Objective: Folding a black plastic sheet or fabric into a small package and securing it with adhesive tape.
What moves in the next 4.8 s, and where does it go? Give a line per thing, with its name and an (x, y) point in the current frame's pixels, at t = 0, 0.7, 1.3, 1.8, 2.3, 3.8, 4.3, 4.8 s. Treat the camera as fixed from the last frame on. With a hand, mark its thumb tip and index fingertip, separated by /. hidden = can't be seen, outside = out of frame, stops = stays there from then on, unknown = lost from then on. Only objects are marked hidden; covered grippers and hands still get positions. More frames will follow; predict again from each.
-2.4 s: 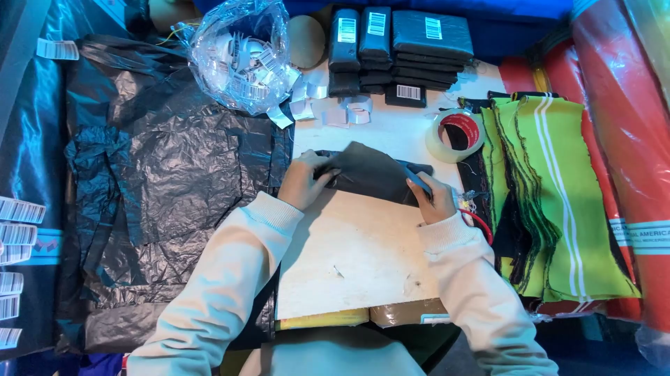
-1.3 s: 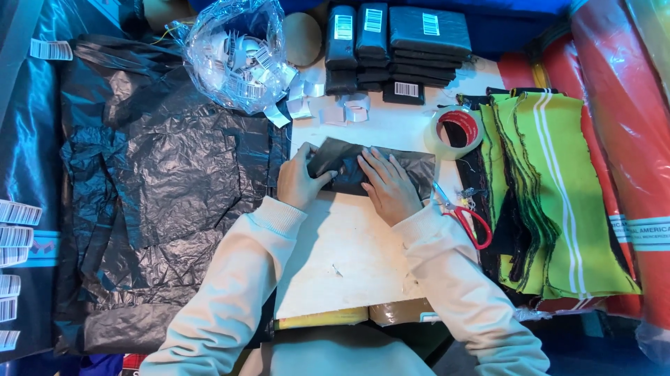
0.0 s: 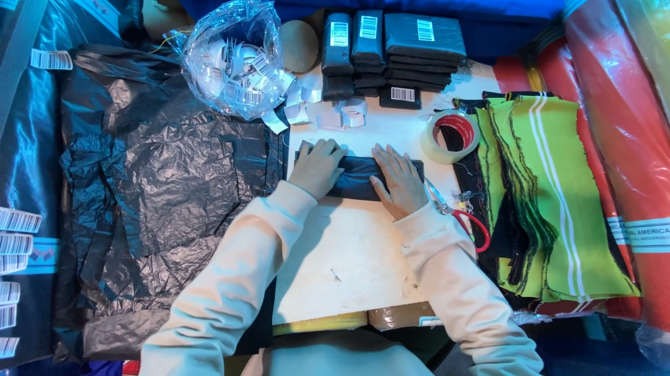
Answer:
black plastic wrapping sheet: (358, 175) (369, 172) (358, 184) (357, 184) (354, 182) (356, 194) (358, 196) (360, 186)
left hand: (342, 168)/(344, 155) (342, 159)/(341, 164) (339, 210)/(340, 210) (337, 205)/(332, 205) (328, 203)/(325, 207) (349, 216)/(347, 217) (362, 221)/(355, 195) (367, 217)/(381, 186)
right hand: (372, 177)/(372, 151) (394, 176)/(396, 167) (384, 201)/(385, 202) (383, 200)/(388, 206) (387, 200)/(392, 197) (386, 186)/(395, 176) (381, 214)/(382, 212) (382, 222)/(381, 213)

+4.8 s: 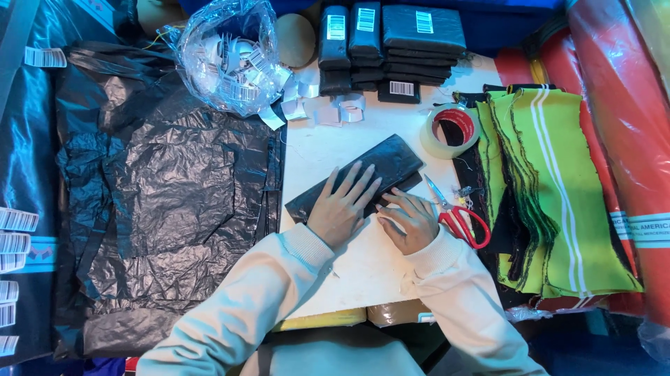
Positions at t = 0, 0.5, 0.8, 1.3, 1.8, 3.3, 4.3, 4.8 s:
black plastic wrapping sheet: (358, 183) (357, 179) (357, 178) (366, 207) (366, 207) (333, 219) (363, 179) (362, 186)
left hand: (365, 214)/(379, 182) (373, 192)/(393, 170) (371, 192)/(389, 165) (383, 230)/(383, 190) (383, 220)/(373, 182) (313, 220)/(327, 205) (358, 204)/(352, 192) (356, 216)/(360, 201)
right hand: (380, 219)/(379, 210) (377, 220)/(375, 205) (377, 219)/(376, 204) (385, 209)/(388, 194) (387, 213)/(384, 189) (376, 215)/(372, 195) (372, 197)/(371, 180) (386, 242)/(382, 206)

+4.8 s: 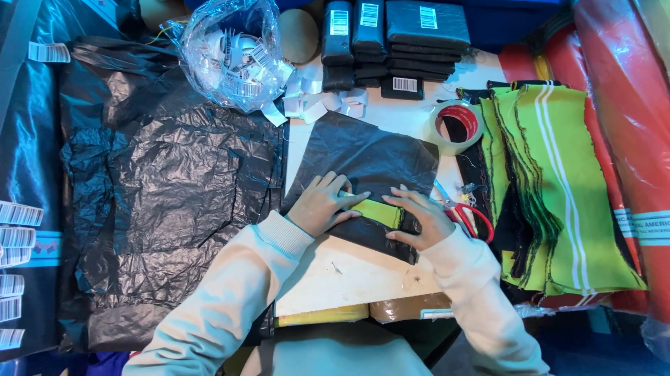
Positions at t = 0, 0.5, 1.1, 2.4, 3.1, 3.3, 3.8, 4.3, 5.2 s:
black plastic wrapping sheet: (366, 182) (367, 179) (366, 178) (359, 176) (358, 171) stops
folded green fabric with white stripes: (375, 211) (376, 210) (362, 205) (370, 205) hidden hidden hidden hidden hidden
left hand: (360, 212)/(364, 197) (358, 206)/(361, 193) (327, 199)/(330, 188) (348, 217)/(349, 201) (342, 181)/(337, 166) (340, 186)/(332, 164) (346, 196)/(358, 178) (347, 183)/(346, 161) (354, 183)/(357, 167)
right hand: (390, 238)/(386, 202) (355, 254)/(349, 228) (360, 246)/(359, 225) (390, 226)/(396, 211) (389, 174)/(389, 173) (387, 170)/(386, 170) (386, 172)/(388, 156) (370, 188)/(367, 166) (359, 181)/(363, 157)

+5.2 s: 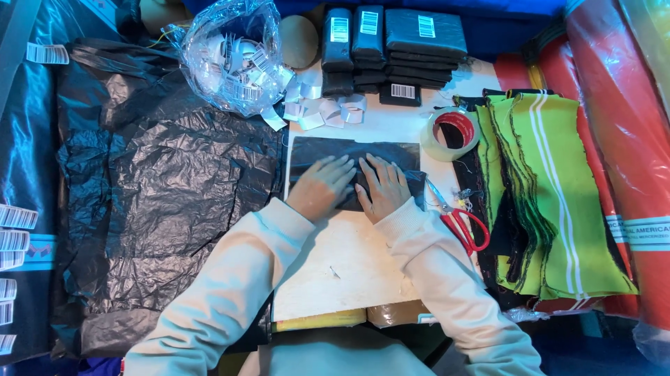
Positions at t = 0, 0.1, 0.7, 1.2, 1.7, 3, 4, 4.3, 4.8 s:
black plastic wrapping sheet: (356, 174) (357, 174) (358, 178) (362, 185) (362, 193) stops
left hand: (353, 187)/(356, 172) (351, 190)/(355, 171) (338, 166)/(340, 138) (337, 172)/(336, 159) (342, 172)/(340, 173) (351, 213)/(361, 178) (373, 182)/(350, 174) (364, 175)/(359, 166) (367, 179)/(365, 176)
right hand: (357, 186)/(361, 162) (356, 186)/(362, 158) (386, 172)/(380, 145) (387, 173)/(389, 158) (386, 184)/(381, 187) (363, 210)/(370, 175) (355, 210)/(367, 182) (352, 212)/(361, 177) (352, 211)/(366, 174)

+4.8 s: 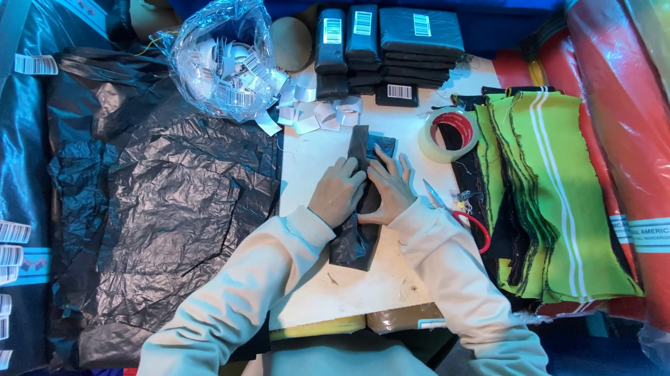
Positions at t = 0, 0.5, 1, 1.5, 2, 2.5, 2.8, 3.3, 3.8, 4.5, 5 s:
left hand: (363, 183)/(362, 180) (357, 183)/(350, 188) (356, 182)/(350, 186) (365, 187)/(363, 184) (359, 200)/(358, 188) (366, 223)/(358, 191) (367, 227)/(365, 177) (366, 227)/(368, 173) (364, 233)/(365, 172) (368, 231)/(367, 160) (369, 231)/(368, 159)
right hand: (349, 216)/(362, 178) (350, 208)/(357, 178) (346, 212)/(355, 173) (346, 214)/(355, 169) (348, 213)/(358, 163) (364, 228)/(373, 164) (364, 228)/(379, 158) (376, 194)/(375, 173) (369, 209)/(381, 161) (365, 208)/(370, 170) (364, 193)/(373, 160)

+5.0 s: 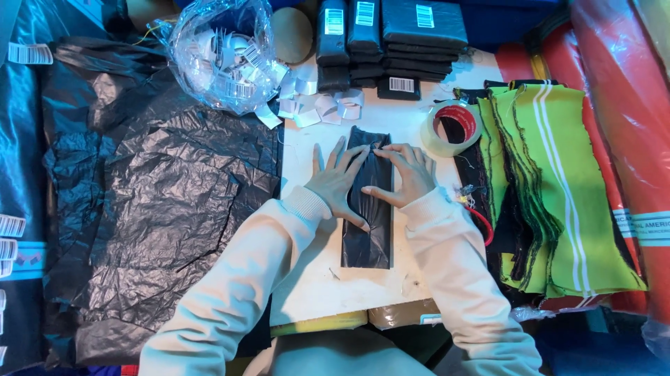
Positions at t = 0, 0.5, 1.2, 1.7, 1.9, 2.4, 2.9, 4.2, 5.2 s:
black plastic wrapping sheet: (367, 198) (369, 200) (369, 199) (368, 198) (368, 198) (368, 199) (368, 199) (369, 199) (357, 221)
small piece of clear tape: hidden hidden (437, 124) (371, 193) (371, 196) (369, 199) (368, 200) (370, 194) hidden
left hand: (372, 226)/(371, 153) (372, 227)/(371, 151) (372, 226)/(369, 150) (374, 224)/(371, 150) (373, 225)/(371, 151) (372, 226)/(371, 151) (372, 225)/(371, 152) (372, 228)/(370, 151) (351, 161)/(350, 158)
right hand: (367, 187)/(375, 153) (500, 93)/(503, 92) (441, 112)/(462, 95) (375, 193)/(386, 175) (374, 196)/(385, 174) (372, 197)/(382, 182) (371, 196)/(379, 187) (374, 182)/(375, 193) (377, 184)/(384, 159)

